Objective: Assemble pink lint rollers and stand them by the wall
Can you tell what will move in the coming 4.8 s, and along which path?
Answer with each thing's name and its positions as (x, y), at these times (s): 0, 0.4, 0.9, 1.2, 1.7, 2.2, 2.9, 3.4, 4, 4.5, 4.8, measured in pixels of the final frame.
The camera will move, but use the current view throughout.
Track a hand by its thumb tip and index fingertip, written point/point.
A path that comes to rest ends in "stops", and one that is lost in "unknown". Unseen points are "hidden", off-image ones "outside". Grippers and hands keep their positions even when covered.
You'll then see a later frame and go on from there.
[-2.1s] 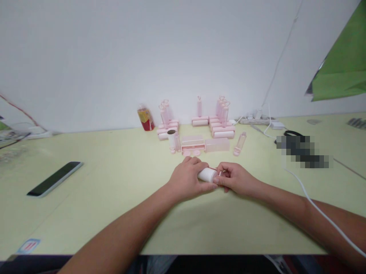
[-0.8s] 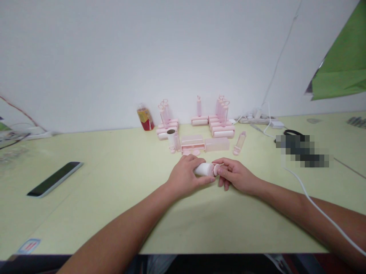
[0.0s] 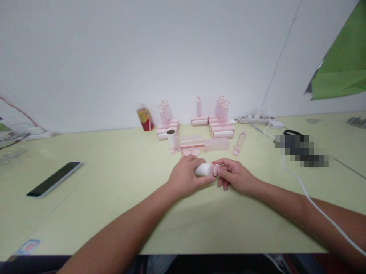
pink lint roller head with white roll: (204, 170) (204, 170) (198, 164) (197, 168) (192, 165) (196, 163) (198, 166) (199, 168) (200, 169) (200, 169) (203, 171)
clear pink roller handle: (241, 140) (241, 140) (241, 139) (240, 140) (243, 136) (220, 164) (217, 169) (218, 171) (221, 171) (223, 171) (225, 173)
left hand: (214, 181)/(208, 166) (214, 181)/(207, 166) (196, 154)/(201, 161) (188, 149)/(200, 157) (190, 149)/(198, 161) (201, 161)/(201, 161) (204, 164)/(201, 162) (206, 165)/(202, 163) (208, 167)/(205, 164) (207, 166)/(204, 165) (212, 169)/(207, 166)
right hand: (216, 170)/(212, 168) (215, 172)/(212, 169) (241, 142)/(243, 137) (237, 142)/(245, 134) (241, 138)/(243, 138) (225, 170)/(215, 162) (221, 175)/(213, 166) (220, 177)/(212, 169) (221, 175)/(215, 164) (229, 172)/(222, 158) (233, 172)/(226, 158)

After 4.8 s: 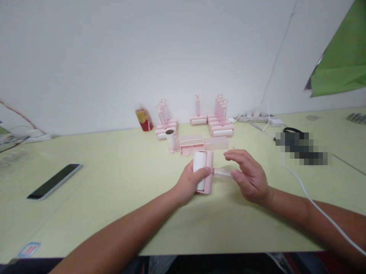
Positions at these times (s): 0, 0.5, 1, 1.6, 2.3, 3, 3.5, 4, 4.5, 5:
pink lint roller head with white roll: (203, 171) (197, 163) (187, 167) (178, 167) (179, 167) (178, 166) (177, 170) (175, 174) (172, 174) (184, 158)
clear pink roller handle: (225, 174) (216, 171) (212, 175) (206, 180) (207, 181) (208, 175) (206, 178) (208, 181) (208, 182) (204, 162)
pink heart-loop handle cap: (236, 151) (236, 151) (236, 151) (236, 151) (236, 151) (225, 157) (218, 176) (218, 179) (215, 181) (220, 163)
left hand: (211, 169)/(207, 166) (201, 162)/(193, 152) (211, 181)/(218, 166) (199, 183)/(204, 183) (200, 183)/(203, 183) (207, 181)/(204, 178) (211, 185)/(204, 182) (211, 189)/(204, 185) (211, 187)/(205, 185) (190, 154)/(183, 144)
right hand: (233, 171)/(225, 158) (219, 173)/(213, 162) (217, 174)/(213, 172) (240, 143)/(248, 132) (255, 136)/(258, 133) (224, 156)/(228, 161) (216, 181)/(224, 184) (215, 183)/(221, 193) (211, 185)/(222, 195) (218, 162)/(221, 174)

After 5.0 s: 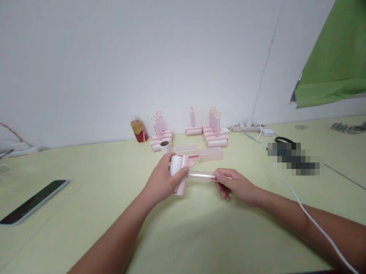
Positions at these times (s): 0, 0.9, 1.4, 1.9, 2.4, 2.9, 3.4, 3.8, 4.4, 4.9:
pink lint roller head with white roll: (180, 171) (198, 175) (200, 173) (198, 177) (197, 179) (199, 181) (203, 165) (211, 154) (197, 131) (196, 133)
clear pink roller handle: (201, 176) (218, 193) (220, 190) (218, 198) (220, 199) (219, 200) (222, 184) (222, 169) (199, 121) (194, 120)
pink heart-loop handle cap: (217, 177) (236, 211) (238, 210) (236, 214) (238, 215) (238, 217) (238, 194) (236, 180) (203, 114) (192, 111)
translucent pink roller cover: (211, 155) (217, 153) (201, 145) (188, 166) (187, 168) (194, 176) (203, 162) (213, 153) (197, 134) (196, 135)
left hand: (186, 168)/(179, 156) (224, 151)/(220, 145) (202, 141)/(201, 138) (187, 165)/(187, 160) (187, 166)/(189, 162) (197, 179)/(199, 166) (201, 184)/(203, 170) (201, 157)/(205, 150) (194, 135)/(192, 126) (194, 130)/(191, 129)
right hand: (215, 176)/(219, 188) (216, 201)/(215, 198) (218, 199)/(218, 199) (218, 205)/(215, 201) (219, 207)/(216, 203) (218, 207)/(217, 205) (216, 176)/(211, 185) (223, 165)/(217, 177) (219, 169)/(215, 180) (218, 169)/(214, 179)

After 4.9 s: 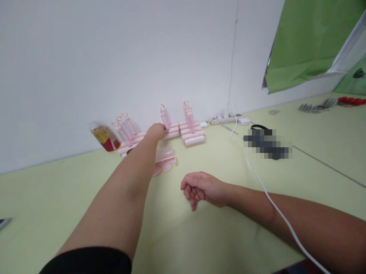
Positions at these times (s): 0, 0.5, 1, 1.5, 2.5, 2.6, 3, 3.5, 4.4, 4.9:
white adhesive paper roll: (134, 159) (134, 159) (134, 159) (134, 159) (130, 154) (127, 149) (173, 186) (189, 184) (187, 189) (185, 195)
pink round end cap: (166, 167) (166, 167) (166, 167) (166, 167) (166, 167) (166, 167) hidden hidden hidden (165, 187)
left hand: (169, 131)/(166, 131) (170, 131)/(167, 129) (166, 127)/(161, 121) (139, 149)/(135, 149) (137, 148)/(133, 146) (129, 140)/(126, 138) (167, 176)/(172, 160) (170, 173)/(168, 179) (167, 196)/(167, 200) (165, 188)/(162, 186)
right hand: (185, 180)/(183, 190) (182, 184)/(183, 192) (181, 191)/(184, 195) (180, 195)/(182, 196) (180, 197)/(182, 198) (180, 197)/(182, 198) (182, 196)/(176, 176) (182, 189)/(181, 183) (179, 196)/(179, 188) (178, 209)/(180, 197)

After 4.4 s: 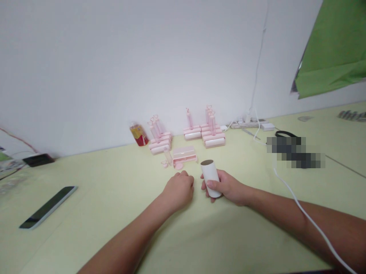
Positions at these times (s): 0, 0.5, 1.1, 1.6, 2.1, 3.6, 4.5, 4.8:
white adhesive paper roll: (212, 179) (207, 185) (206, 189) (207, 190) (207, 189) (212, 184) stops
pink round end cap: hidden (190, 177) (198, 172) (199, 173) (198, 173) hidden hidden hidden
pink round end cap: (179, 166) hidden hidden hidden hidden (191, 180) (198, 180) (199, 178)
left hand: (192, 185)/(191, 188) (192, 176)/(188, 174) (198, 177)/(198, 176) (197, 178)/(198, 175) (197, 181)/(199, 174) (192, 181)/(191, 178) (204, 185)/(197, 171) (201, 181)/(195, 166)
right hand: (206, 183)/(203, 179) (205, 193)/(204, 186) (203, 198)/(206, 191) (204, 200)/(204, 192) (205, 196)/(206, 191) (209, 173)/(206, 176) (212, 170)/(207, 175) (212, 167)/(207, 176)

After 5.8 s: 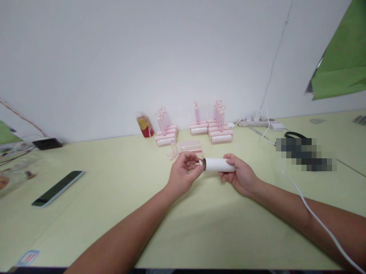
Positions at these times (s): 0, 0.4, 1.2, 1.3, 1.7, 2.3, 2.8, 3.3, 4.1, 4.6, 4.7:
pink round end cap: (201, 163) (203, 165) (206, 159) (206, 157) (208, 157) (204, 162) (203, 169) (203, 172) (204, 175) (209, 186) (209, 186)
pink plastic roller frame: (191, 152) (191, 152) (191, 152) (191, 152) (191, 152) (191, 152) (200, 161) (202, 159) (209, 158) (208, 162) (208, 163)
left hand: (204, 167)/(197, 159) (205, 168)/(198, 161) (205, 170)/(198, 154) (206, 171)/(199, 152) (209, 176)/(209, 157) (186, 166)/(183, 157) (187, 159)/(187, 159) (192, 169)/(196, 164) (203, 158)/(205, 170) (212, 165)/(215, 167) (210, 165)/(212, 165)
right hand: (225, 161)/(226, 160) (225, 162)/(222, 161) (226, 158)/(224, 157) (227, 157)/(224, 156) (228, 157)/(225, 155) (226, 160)/(224, 158) (224, 157)/(225, 156) (223, 159)/(222, 158) (222, 160)/(221, 161) (220, 162)/(217, 159) (225, 156)/(217, 154)

